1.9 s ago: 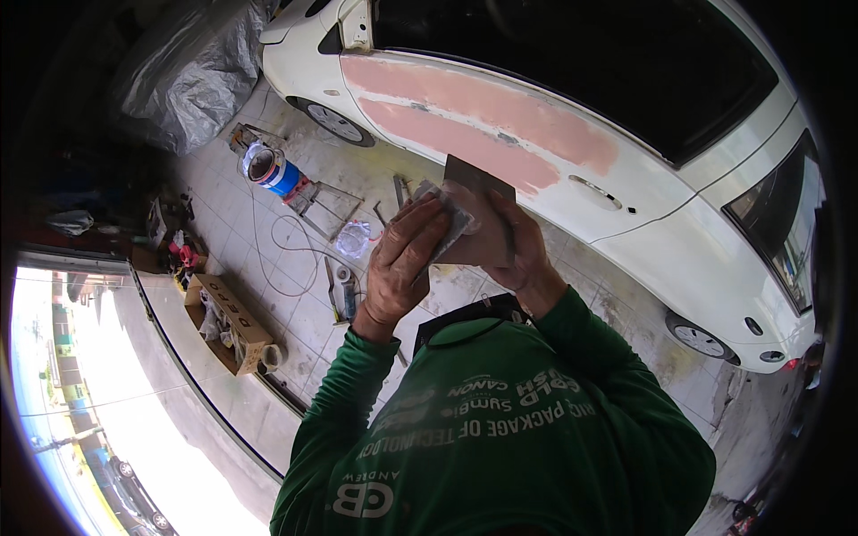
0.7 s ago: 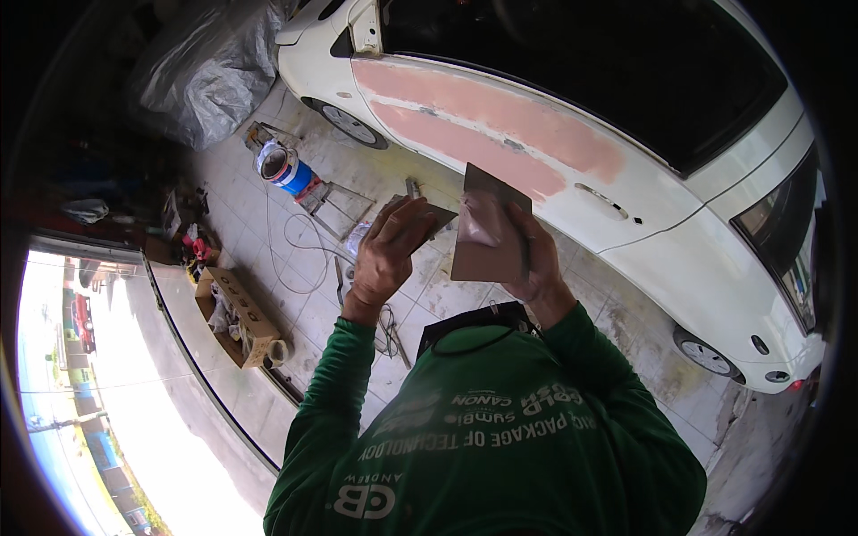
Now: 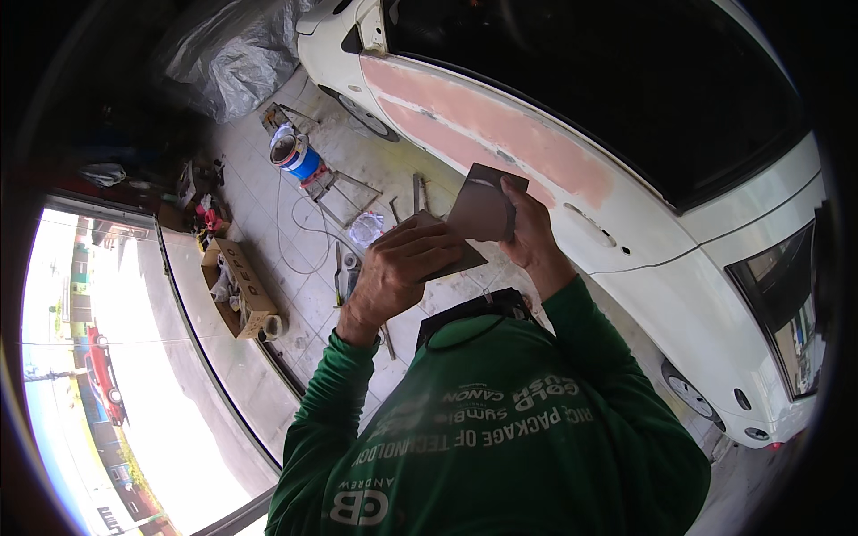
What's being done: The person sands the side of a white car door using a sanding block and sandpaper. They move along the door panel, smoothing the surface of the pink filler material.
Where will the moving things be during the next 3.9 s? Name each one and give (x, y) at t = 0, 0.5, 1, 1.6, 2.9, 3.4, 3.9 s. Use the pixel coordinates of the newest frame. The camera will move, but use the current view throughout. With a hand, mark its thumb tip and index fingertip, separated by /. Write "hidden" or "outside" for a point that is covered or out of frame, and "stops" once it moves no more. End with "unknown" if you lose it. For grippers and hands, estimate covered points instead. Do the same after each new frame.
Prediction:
small metal filler spreader: (446, 251) (408, 192) (427, 189) (408, 193) (376, 140) (371, 123) (372, 111)
wide metal filler plate: (485, 205) (486, 191) (473, 184) (486, 186) (590, 109) (512, 91) (590, 132)
left hand: (430, 255)/(451, 242) (396, 219)/(414, 193) (440, 210)/(454, 193) (395, 210)/(409, 186) (372, 149)/(376, 140) (367, 123)/(381, 118) (371, 110)/(378, 108)
right hand: (505, 175)/(485, 177) (521, 155)/(469, 155) (485, 154)/(464, 167) (513, 152)/(474, 152) (601, 90)/(579, 86) (530, 65)/(515, 66) (599, 109)/(595, 108)

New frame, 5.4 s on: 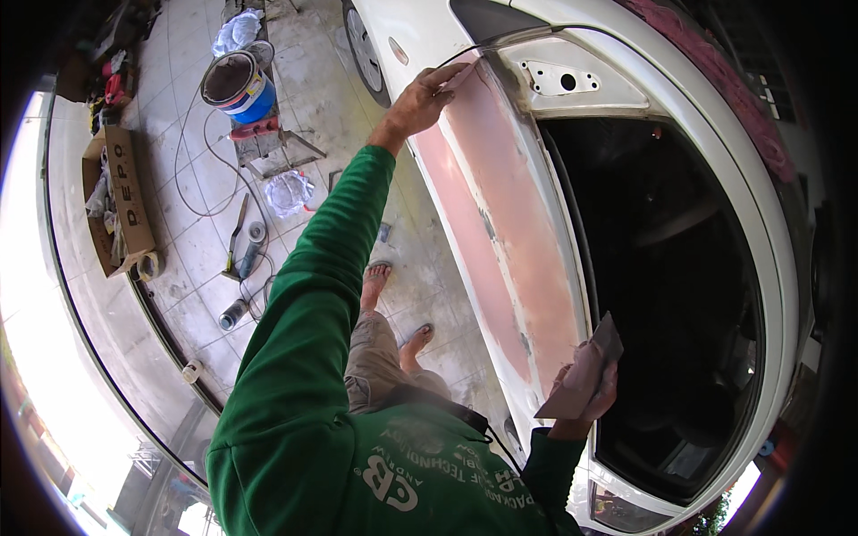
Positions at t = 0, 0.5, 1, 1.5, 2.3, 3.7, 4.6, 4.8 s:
small metal filler spreader: (459, 72) (439, 78) (430, 79) (492, 166) (553, 390) (465, 125) (466, 109) (498, 177)
wide metal filler plate: (582, 370) (582, 359) (580, 358) (573, 378) (576, 448) (508, 369) (511, 377) (521, 387)
left hand: (455, 98)/(467, 71) (435, 98)/(439, 70) (428, 100)/(435, 71) (470, 194)/(493, 150) (542, 397)/(561, 381) (450, 132)/(462, 105) (450, 137)/(472, 97) (475, 206)/(503, 164)
right hand: (613, 365)/(590, 342) (614, 354)/(591, 331) (611, 352)/(588, 330) (604, 372)/(585, 352) (603, 455)/(594, 432) (532, 360)/(525, 364) (529, 372)/(522, 371) (541, 384)/(536, 382)

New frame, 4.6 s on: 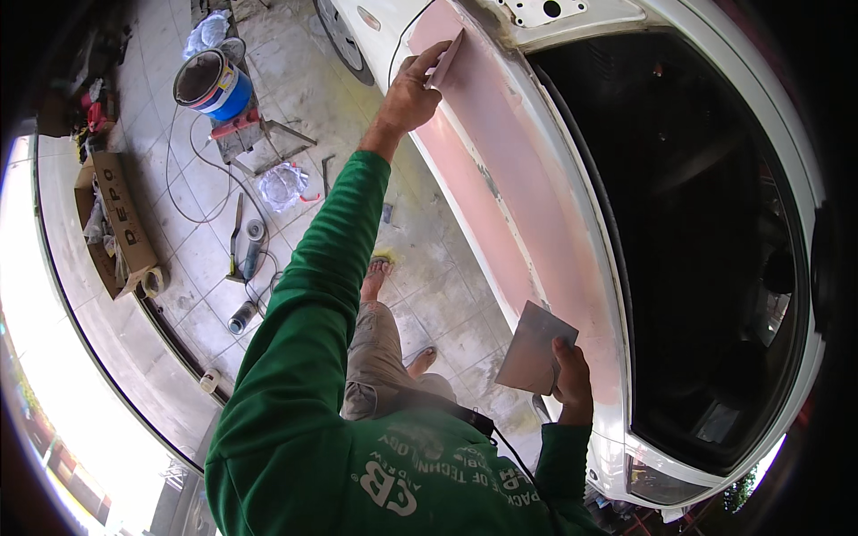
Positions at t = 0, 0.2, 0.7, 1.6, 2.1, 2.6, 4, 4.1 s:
small metal filler spreader: (445, 59) (492, 126) (572, 298) (557, 446) (481, 335) (435, 44) (425, 53) (401, 40)
wide metal filler plate: (536, 348) (548, 358) (566, 422) (574, 393) (574, 329) (544, 361) (527, 361) (529, 360)
left hand: (432, 92)/(449, 45) (471, 161)/(495, 109) (549, 315)/(576, 285) (539, 453)/(576, 446) (464, 333)/(495, 318) (428, 64)/(436, 35) (407, 66)/(423, 33) (398, 56)/(413, 23)
right hand: (555, 341)/(547, 340) (570, 352)/(563, 351) (586, 419)/(577, 417) (576, 407)/(566, 388) (593, 335)/(585, 320) (552, 362)/(548, 354) (538, 357)/(531, 355) (540, 356)/(532, 355)

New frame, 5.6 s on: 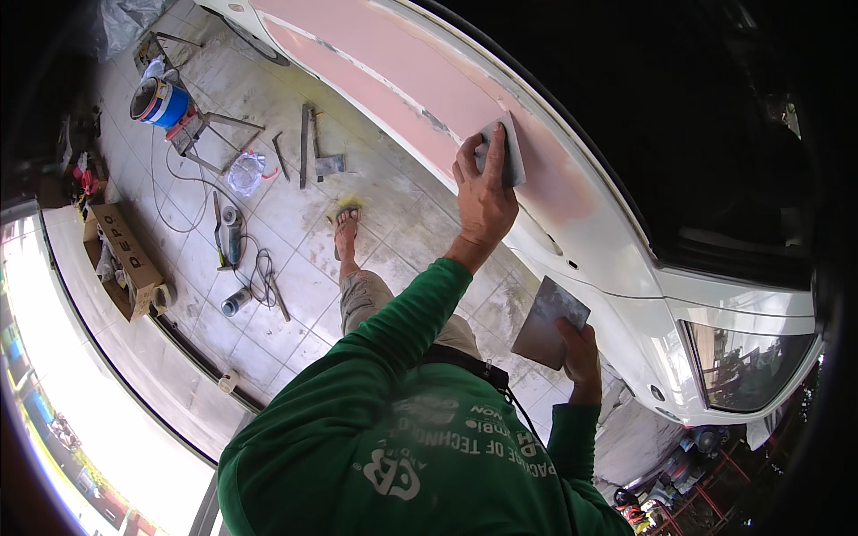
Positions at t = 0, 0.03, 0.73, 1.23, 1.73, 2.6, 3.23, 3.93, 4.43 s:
small metal filler spreader: (503, 153) (514, 166) (526, 312) (324, 128) outside outside outside (443, 61) (569, 185)
wide metal filler plate: (550, 323) (553, 329) (557, 273) (477, 114) (437, 147) (432, 143) (458, 176) (541, 266) (581, 324)
left hand: (498, 175)/(500, 127) (510, 187)/(512, 140) (512, 333)/(553, 300) (320, 146)/(331, 118) outside (290, 8)/outside (284, 3)/outside (442, 87)/(426, 43) (560, 209)/(560, 159)
right hand: (559, 322)/(554, 315) (563, 328)/(558, 321) (571, 286)/(553, 263) (481, 114)/(497, 103) (446, 133)/(449, 139) (443, 126)/(448, 130) (472, 167)/(472, 166) (556, 268)/(548, 262) (597, 329)/(593, 320)

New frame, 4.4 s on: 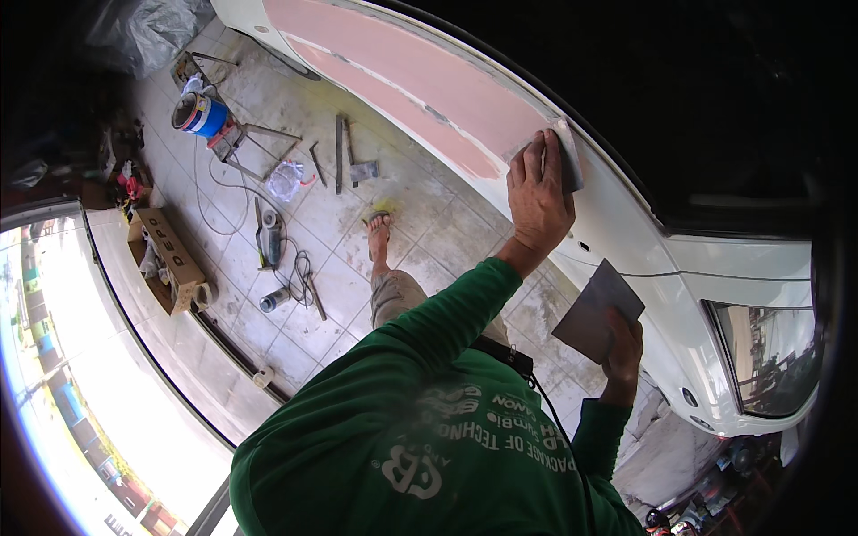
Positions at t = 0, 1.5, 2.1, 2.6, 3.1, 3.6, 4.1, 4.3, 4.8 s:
small metal filler spreader: (562, 157) (272, 4) (342, 21) (490, 96) (590, 194) (486, 258) (291, 60) (274, 31) (316, 33)
wide metal filler plate: (598, 311) (438, 157) (466, 163) (574, 283) (609, 340) (565, 267) (467, 195) (462, 195) (473, 211)
left hand: (558, 183)/(546, 131) (274, 14)/outside (340, 39)/(330, 12) (489, 117)/(469, 71) (575, 216)/(582, 168) (468, 287)/(490, 248) (296, 67)/(287, 53) (279, 36)/(272, 28) (316, 43)/(306, 23)
right hand: (615, 316)/(611, 306) (453, 140)/(457, 142) (480, 152)/(476, 144) (595, 289)/(588, 266) (629, 349)/(624, 320) (589, 260)/(571, 239) (483, 175)/(477, 171) (480, 174)/(476, 173) (489, 197)/(482, 193)

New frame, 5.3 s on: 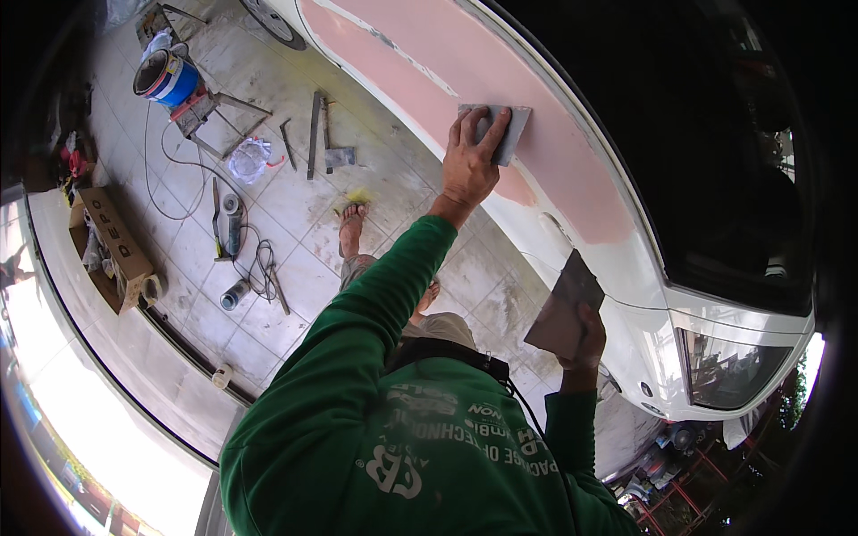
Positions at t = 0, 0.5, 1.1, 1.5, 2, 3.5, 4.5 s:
small metal filler spreader: (496, 133) (578, 250) (561, 325) (335, 114) outside (561, 319) outside
wide metal filler plate: (564, 306) (598, 354) (578, 298) (576, 270) (541, 246) (601, 323) (544, 233)
left hand: (492, 146)/(508, 111) (571, 259)/(596, 237) (548, 336)/(590, 329) (343, 129)/(326, 97) outside (542, 325)/(571, 316) outside
right hand: (587, 304)/(575, 285) (615, 357)/(604, 336) (588, 312)/(578, 289) (598, 273)/(583, 244) (563, 243)/(542, 221) (617, 323)/(607, 303) (570, 228)/(551, 202)

